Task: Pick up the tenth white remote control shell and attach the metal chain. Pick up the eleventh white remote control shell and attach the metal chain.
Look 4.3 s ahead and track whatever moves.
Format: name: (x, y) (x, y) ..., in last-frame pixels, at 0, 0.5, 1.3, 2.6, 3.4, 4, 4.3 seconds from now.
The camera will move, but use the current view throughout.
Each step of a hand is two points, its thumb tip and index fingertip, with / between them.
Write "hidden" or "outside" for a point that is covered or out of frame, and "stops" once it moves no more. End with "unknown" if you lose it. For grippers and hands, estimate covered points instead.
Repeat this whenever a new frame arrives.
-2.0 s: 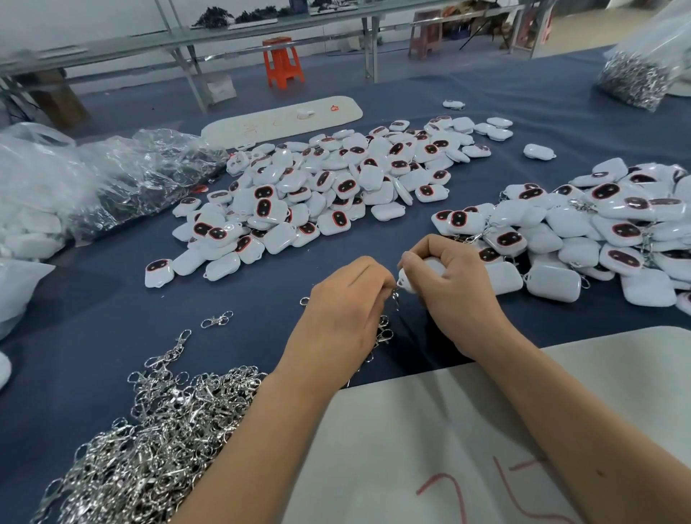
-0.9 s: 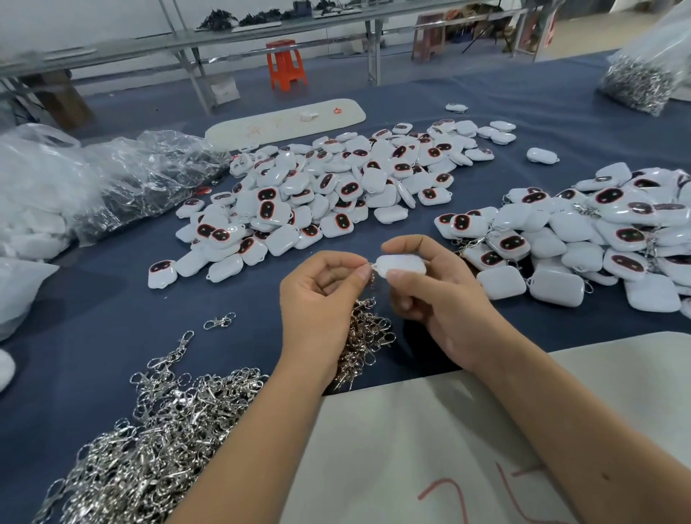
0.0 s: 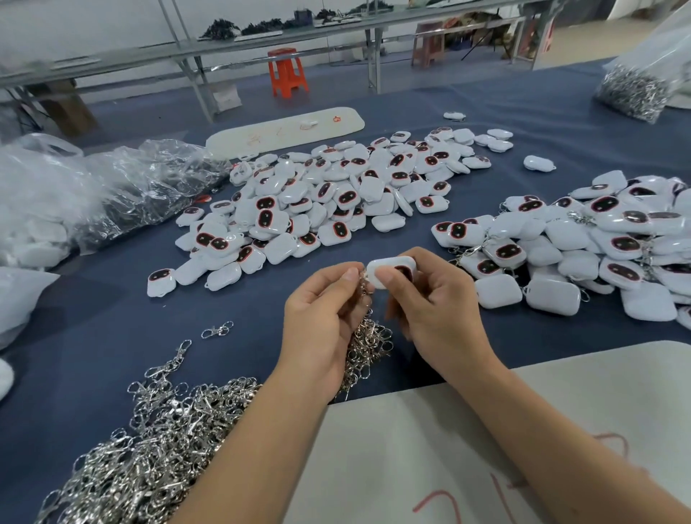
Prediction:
white remote control shell: (391, 271) (395, 273) (385, 272) (389, 278) (455, 250) (520, 247) (520, 247)
metal keychain clasp: (364, 287) (367, 297) (369, 300) (373, 304) (413, 267) hidden hidden
white remote control shell: (335, 232) (335, 232) (335, 232) (335, 232) (335, 232) (348, 233) (388, 286)
left hand: (356, 276)/(366, 270) (367, 293)/(371, 292) (364, 291)/(365, 296) (368, 300)/(369, 309) (367, 294)/(376, 302) (353, 260)/(355, 232) (350, 285)/(385, 274)
right hand: (380, 264)/(388, 284) (380, 272)/(385, 277) (376, 280)/(374, 255) (379, 279)/(382, 265) (444, 244)/(459, 228) (400, 272)/(408, 247) (393, 289)/(388, 256)

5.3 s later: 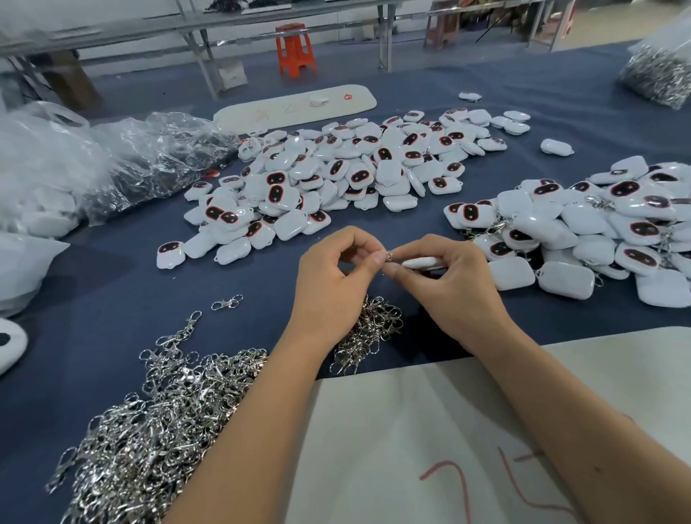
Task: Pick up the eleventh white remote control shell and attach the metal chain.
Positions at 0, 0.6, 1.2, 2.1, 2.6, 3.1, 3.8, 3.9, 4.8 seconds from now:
white remote control shell: (423, 263) (424, 259) (425, 260) (425, 263) (445, 249) (441, 257) (430, 262) (431, 262) (439, 259)
right hand: (384, 265)/(386, 260) (399, 269)/(397, 259) (401, 261)/(392, 252) (402, 263)/(397, 264) (411, 234)/(416, 261) (400, 254)/(393, 251) (394, 264)/(388, 265) (392, 266)/(388, 266) (398, 258)/(397, 262)

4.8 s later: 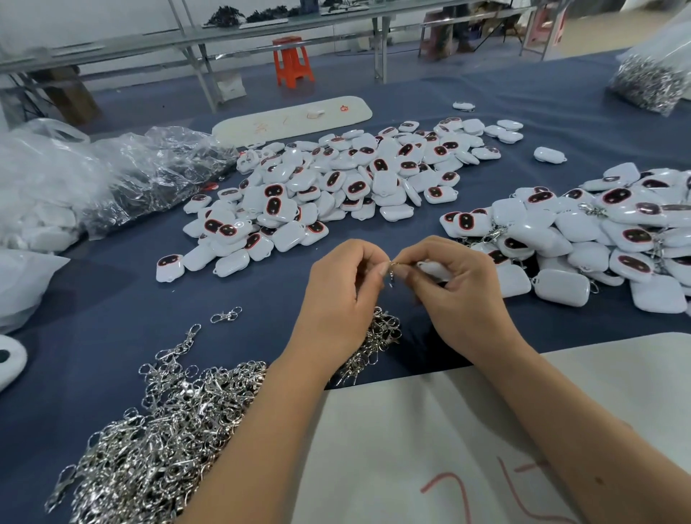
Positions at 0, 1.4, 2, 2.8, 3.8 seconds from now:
white remote control shell: (435, 270) (422, 283) (431, 277) (396, 266) (404, 259)
metal keychain clasp: (391, 273) (405, 289) (415, 279) (378, 272) (378, 268)
left hand: (380, 264)/(387, 271) (393, 283)/(394, 298) (397, 283)/(413, 272) (369, 263)/(375, 260) (376, 256)/(378, 249)
right hand: (395, 269)/(394, 272) (410, 261)/(414, 285) (424, 252)/(420, 275) (393, 265)/(387, 259) (392, 263)/(391, 244)

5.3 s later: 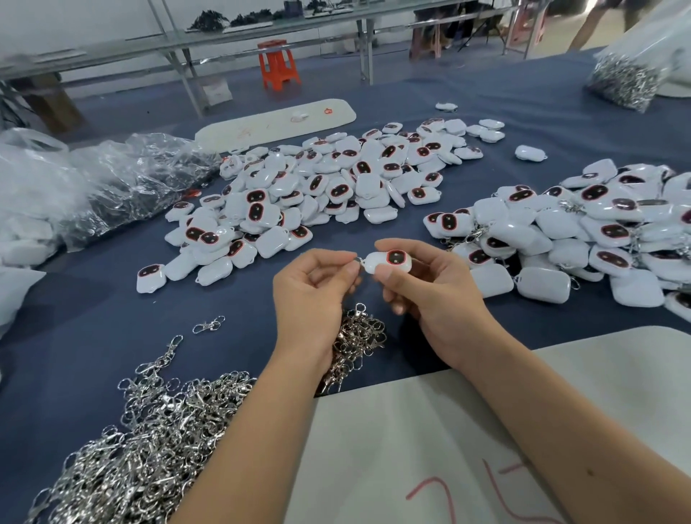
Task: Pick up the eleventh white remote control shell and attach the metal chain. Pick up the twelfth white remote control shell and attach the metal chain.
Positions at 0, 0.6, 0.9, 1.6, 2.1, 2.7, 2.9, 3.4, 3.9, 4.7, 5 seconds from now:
white remote control shell: (273, 241) (273, 241) (271, 235) (391, 261) (412, 272) (411, 277) (421, 270) (415, 276) stops
metal keychain clasp: hidden hidden hidden hidden hidden (361, 269) (364, 266) (373, 280) (371, 267) stops
left hand: (355, 269)/(355, 261) (334, 271)/(324, 243) (309, 256)/(287, 240) (385, 288)/(355, 286) (369, 290)/(356, 299) (345, 260)/(345, 261) (346, 264)/(346, 263) (367, 279)/(369, 280) (365, 276)/(369, 272) (362, 275)/(370, 280) (365, 271)/(372, 275)
right hand: (375, 273)/(376, 250) (433, 238)/(471, 213) (410, 252)/(427, 225) (396, 258)/(388, 232) (379, 252)/(409, 288) (370, 278)/(365, 277) (379, 265)/(376, 264) (378, 269)/(371, 260) (378, 270)/(372, 269) (383, 265)/(376, 268) (390, 262)/(384, 268)

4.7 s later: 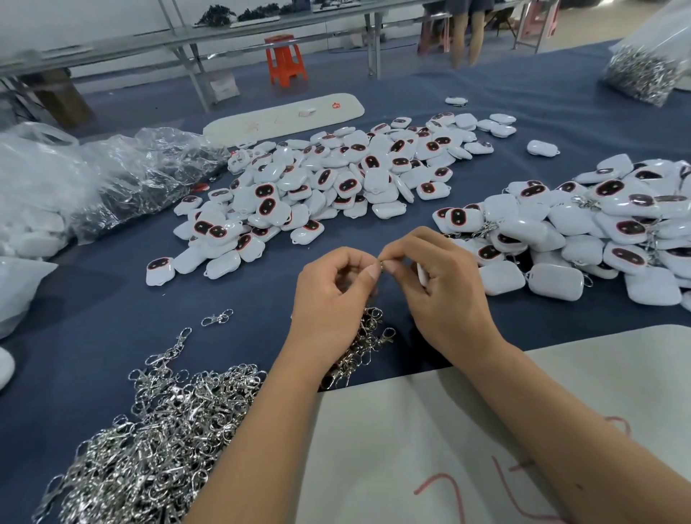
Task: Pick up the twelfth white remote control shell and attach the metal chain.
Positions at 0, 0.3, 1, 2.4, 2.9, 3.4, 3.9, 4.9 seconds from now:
white remote control shell: (422, 274) (424, 272) (422, 271) (405, 278) (405, 283) (400, 285) (400, 286) (424, 265)
metal keychain clasp: (381, 265) (383, 264) (381, 261) (377, 283) (379, 284) (381, 278) (384, 278) (398, 281)
left hand: (371, 270)/(379, 274) (374, 265)/(381, 270) (369, 261)/(377, 270) (364, 269)/(372, 279) (367, 267)/(372, 277) (371, 267)/(381, 273) (369, 264)/(378, 273) (385, 277)/(390, 290)
right hand: (392, 260)/(385, 263) (399, 257)/(393, 263) (396, 255)/(392, 260) (385, 273)/(377, 279) (383, 273)/(375, 277) (390, 269)/(381, 277) (388, 268)/(379, 276) (411, 245)/(410, 259)

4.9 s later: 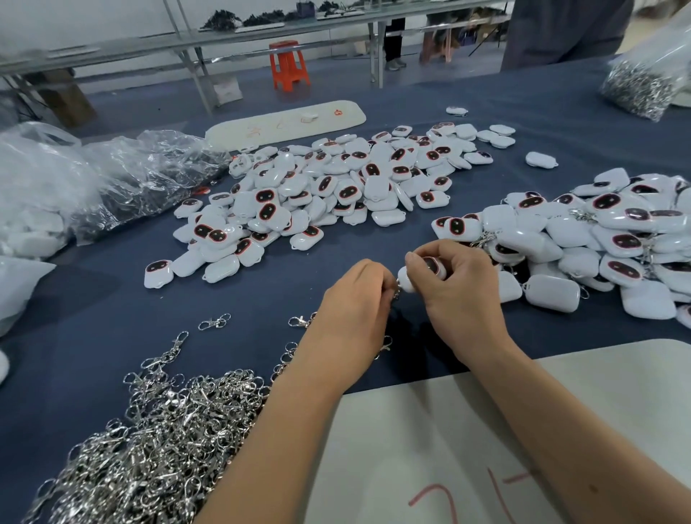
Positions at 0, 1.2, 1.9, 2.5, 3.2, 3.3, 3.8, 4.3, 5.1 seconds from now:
white remote control shell: (422, 273) (420, 279) (418, 268) (406, 268) (398, 258) (400, 260) (401, 265) (400, 258) (394, 269)
metal keychain clasp: (396, 290) (393, 298) (400, 271) (388, 282) (372, 275) (368, 275) (373, 272) (374, 275) (372, 282)
left hand: (383, 285)/(388, 297) (376, 287)/(385, 296) (390, 277)/(397, 266) (381, 272)/(384, 267) (369, 264)/(367, 259) (367, 265)/(367, 261) (362, 280)/(372, 275) (368, 268)/(371, 259) (354, 281)/(367, 285)
right hand: (409, 253)/(408, 267) (410, 261)/(408, 275) (418, 245)/(413, 262) (409, 243)/(398, 260) (396, 267)/(385, 251) (398, 264)/(388, 253) (395, 265)/(390, 259) (397, 262)/(388, 247) (381, 278)/(386, 262)

